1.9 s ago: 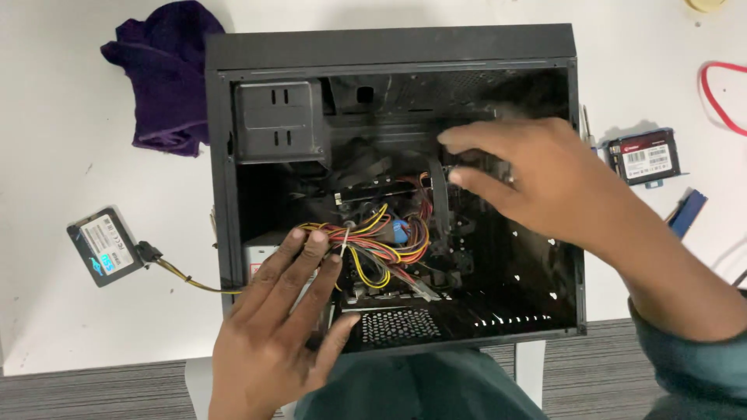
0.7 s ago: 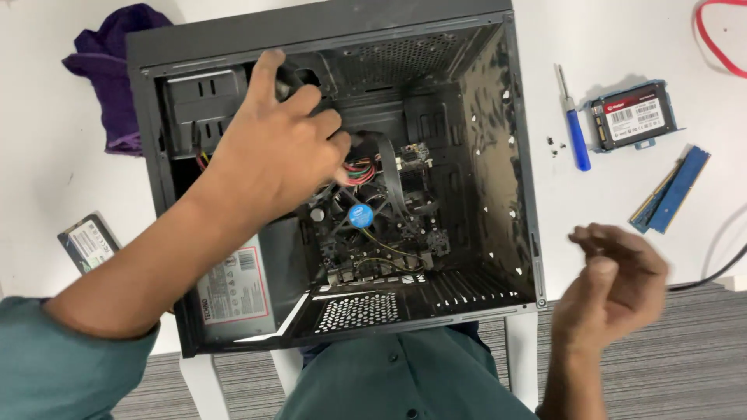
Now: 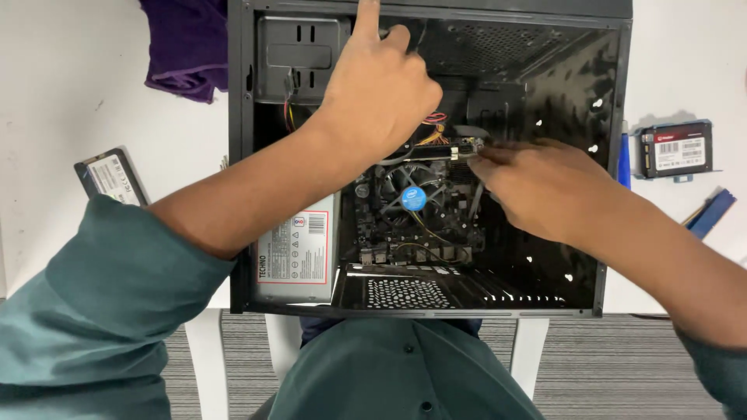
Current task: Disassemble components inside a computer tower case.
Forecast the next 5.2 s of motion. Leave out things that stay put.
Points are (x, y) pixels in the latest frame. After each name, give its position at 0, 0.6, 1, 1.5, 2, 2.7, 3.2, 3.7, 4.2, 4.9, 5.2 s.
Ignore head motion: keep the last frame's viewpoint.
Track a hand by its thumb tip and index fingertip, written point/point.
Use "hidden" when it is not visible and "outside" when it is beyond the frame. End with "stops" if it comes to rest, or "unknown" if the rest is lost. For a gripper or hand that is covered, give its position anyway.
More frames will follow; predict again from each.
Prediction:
multicolored power cable bundle: (432, 124) (431, 123) (351, 112) stops
flat dark gray ribbon cable: (481, 146) (509, 143) (497, 139) (481, 135) (465, 132) stops
left hand: (393, 99)/(386, 109) (406, 104)/(395, 96) (404, 198)/(401, 165) (246, 246)/(215, 231) (258, 230)/(231, 217) (256, 231)/(236, 218) (258, 230)/(239, 222) stops
right hand: (513, 188)/(481, 160) (525, 190)/(518, 175) (520, 194)/(501, 162) (451, 211)/(412, 172) (422, 196)/(368, 192) (421, 191)/(366, 182) (414, 183)/(367, 183) (423, 191)/(370, 177) (410, 187)/(373, 174) (396, 188)/(389, 188) (399, 191)/(392, 193)

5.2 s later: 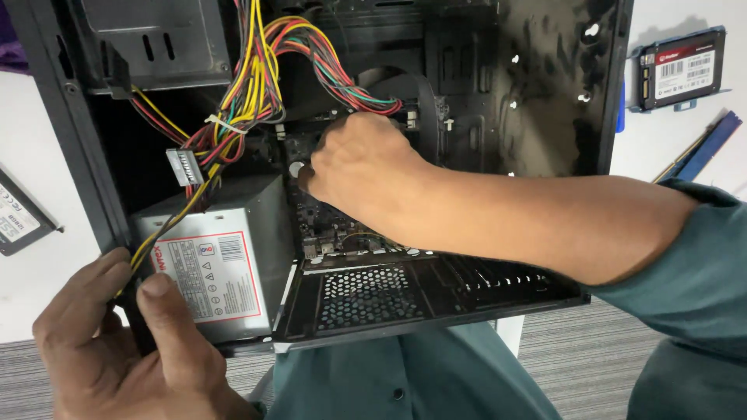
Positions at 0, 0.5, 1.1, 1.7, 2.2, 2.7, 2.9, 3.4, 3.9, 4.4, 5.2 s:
left hand: (154, 284)/(125, 279) (154, 284)/(128, 277) (194, 361)/(165, 360) outside/(300, 410) (257, 341)/(254, 314) (48, 360)/(50, 355) (184, 308)/(193, 303) (167, 317)/(167, 327) (193, 316)/(192, 314) (166, 313)/(179, 319) (160, 327)/(158, 320)
right hand: (350, 183)/(344, 185) (349, 181)/(330, 173) (360, 185)/(322, 171) (375, 230)/(376, 226) (376, 173)/(349, 150) (379, 167)/(321, 173) (377, 178)/(309, 190) (385, 199)/(325, 205) (379, 200)/(322, 204) (358, 197)/(312, 195) (362, 195)/(316, 188)

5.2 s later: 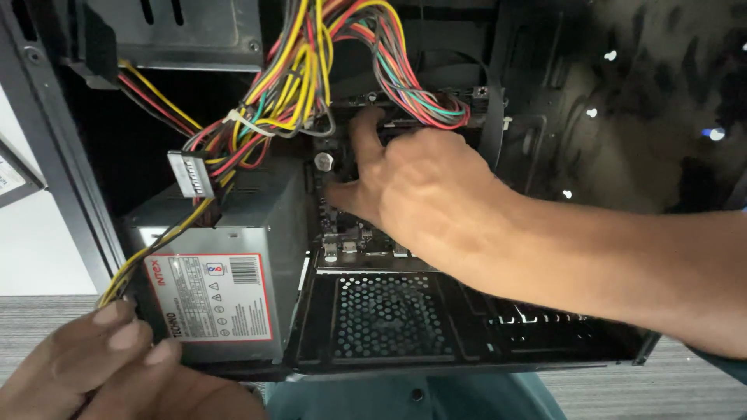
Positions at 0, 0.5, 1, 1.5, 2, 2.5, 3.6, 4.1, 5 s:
flat dark gray ribbon cable: (495, 111) (495, 111) (495, 111) (495, 111) (495, 111) (495, 111) (495, 111) (501, 88) (518, 68)
left hand: (144, 341)/(143, 328) (147, 331)/(140, 320) (163, 352)/(158, 339) (169, 337)/(173, 326) (190, 339)/(160, 309) (199, 320)/(170, 303) (77, 406)/outside (73, 418)/outside outside
right hand: (396, 188)/(340, 171) (398, 187)/(336, 164) (398, 191)/(340, 171) (398, 194)/(339, 179) (387, 200)/(330, 182) (450, 237)/(354, 199) (443, 250)/(429, 162) (492, 67)/(496, 40) (582, 26)/outside

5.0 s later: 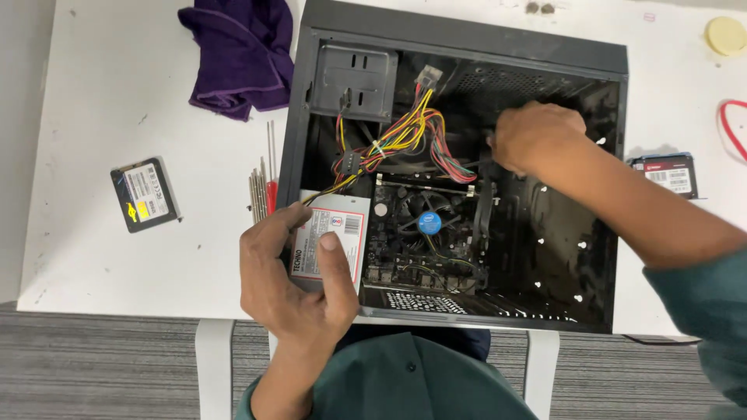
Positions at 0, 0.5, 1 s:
left hand: (324, 230)/(295, 210) (165, 332)/(132, 316) (254, 291)/(250, 266)
right hand: (511, 147)/(525, 139) (607, 249)/(642, 234) (591, 245)/(636, 218)

